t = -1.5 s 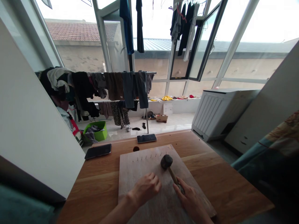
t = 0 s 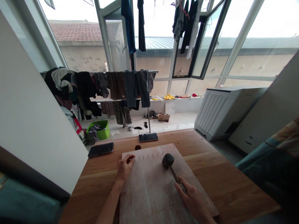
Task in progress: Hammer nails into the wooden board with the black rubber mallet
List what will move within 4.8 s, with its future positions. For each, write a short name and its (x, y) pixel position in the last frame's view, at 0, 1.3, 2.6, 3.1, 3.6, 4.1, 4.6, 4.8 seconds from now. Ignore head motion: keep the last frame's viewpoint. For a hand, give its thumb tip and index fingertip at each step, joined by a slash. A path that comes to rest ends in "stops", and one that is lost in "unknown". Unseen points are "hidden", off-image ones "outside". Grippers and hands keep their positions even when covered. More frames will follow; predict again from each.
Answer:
black rubber mallet: (175, 176) (167, 180) (156, 176) stops
wooden board: (160, 186) (160, 186) (205, 170) (192, 174) (157, 178) stops
metal nail: (135, 158) (136, 157) (195, 145) (195, 145) (195, 145) hidden hidden hidden
left hand: (134, 157)/(135, 157) (135, 157)/(134, 153) (198, 202)/(191, 181) (168, 195)/(167, 184) (127, 188)/(127, 183) (135, 153)/(133, 152) (142, 154)/(141, 152) (145, 155)/(145, 157)
right hand: (176, 183)/(174, 177) (165, 183)/(160, 184) (244, 178)/(233, 172) (235, 188)/(220, 179) (190, 169)/(187, 162) (167, 140)/(164, 143) (159, 149)/(157, 147) (157, 151)/(155, 152)

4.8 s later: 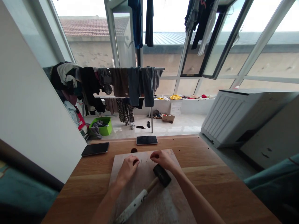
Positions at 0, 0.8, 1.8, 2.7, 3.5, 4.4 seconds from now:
black rubber mallet: (149, 188) (149, 188) hidden (180, 188) (179, 183) (180, 182)
left hand: (139, 162)/(140, 163) (141, 167)/(142, 165) outside/(119, 215) (159, 183)/(163, 173) (156, 174)/(157, 173) (162, 159)/(164, 161)
right hand: (153, 159)/(151, 159) (141, 165)/(138, 166) unknown

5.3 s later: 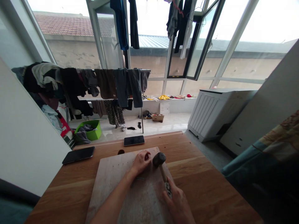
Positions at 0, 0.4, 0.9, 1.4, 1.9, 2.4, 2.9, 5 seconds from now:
black rubber mallet: (164, 177) (163, 176) (163, 174) (162, 170) (164, 174) (161, 170) (160, 170) hidden
right hand: (165, 190)/(164, 177) (163, 185)/(162, 175) (157, 165)/(158, 170) (155, 157)/(155, 160) (157, 162)/(157, 166) (154, 159)/(153, 162) (154, 159)/(153, 160) unknown

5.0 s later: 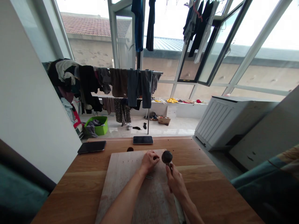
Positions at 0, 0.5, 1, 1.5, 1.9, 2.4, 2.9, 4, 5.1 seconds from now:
black rubber mallet: hidden (173, 180) (173, 180) (173, 180) (173, 180) (173, 179) (165, 171) (169, 185) (169, 185)
left hand: (159, 159)/(161, 159) (159, 160)/(159, 156) (152, 175)/(151, 173) (151, 155)/(152, 153) (153, 156)/(155, 155) (153, 158)/(155, 157) (152, 158)/(154, 154) (147, 171)/(145, 169) (146, 158)/(148, 160)

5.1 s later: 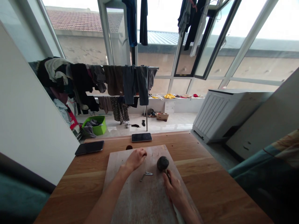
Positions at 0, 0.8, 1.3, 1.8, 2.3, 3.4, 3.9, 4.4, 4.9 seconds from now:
black rubber mallet: (169, 180) (169, 180) (158, 170) (160, 171) (166, 178) (165, 180) (166, 179) (166, 179) (156, 172)
metal nail: hidden hidden hidden hidden hidden (143, 162) (139, 155) (142, 156) (142, 157)
left hand: (145, 156)/(147, 157) (146, 156)/(149, 153) (146, 157)/(148, 150) (146, 158)/(148, 150) (148, 175)/(149, 170) (139, 163)/(141, 164) (138, 157)/(140, 158) (141, 157)/(142, 157) (141, 157)/(143, 158)
right hand: (165, 173)/(162, 171) (163, 172)/(162, 174) (151, 158)/(150, 160) (154, 161)/(152, 164) (160, 172)/(158, 173) (161, 172)/(158, 173) (161, 172)/(159, 173) (161, 172)/(159, 174) (148, 160)/(148, 164)

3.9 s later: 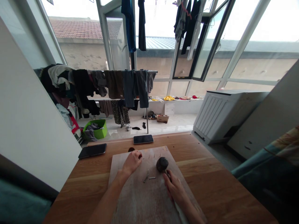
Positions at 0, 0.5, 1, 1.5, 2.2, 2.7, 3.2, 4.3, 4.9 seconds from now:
black rubber mallet: (169, 180) (169, 179) (159, 173) (154, 171) (167, 181) (166, 181) (166, 181) (161, 175) (170, 181)
metal nail: hidden hidden hidden hidden hidden (143, 163) (139, 159) stops
left hand: (140, 158)/(142, 160) (144, 159)/(145, 159) (144, 158)/(145, 159) (143, 159)/(144, 160) (149, 176)/(153, 177) (142, 166)/(147, 165) (139, 159)/(140, 159) (137, 161)/(138, 157) (147, 185)/(145, 187)
right hand: (164, 173)/(162, 174) (164, 173)/(162, 175) (151, 161)/(151, 165) (147, 161)/(146, 162) (160, 175)/(158, 176) (160, 175)/(158, 176) (160, 175)/(159, 175) (153, 167)/(153, 171) (164, 175)/(162, 177)

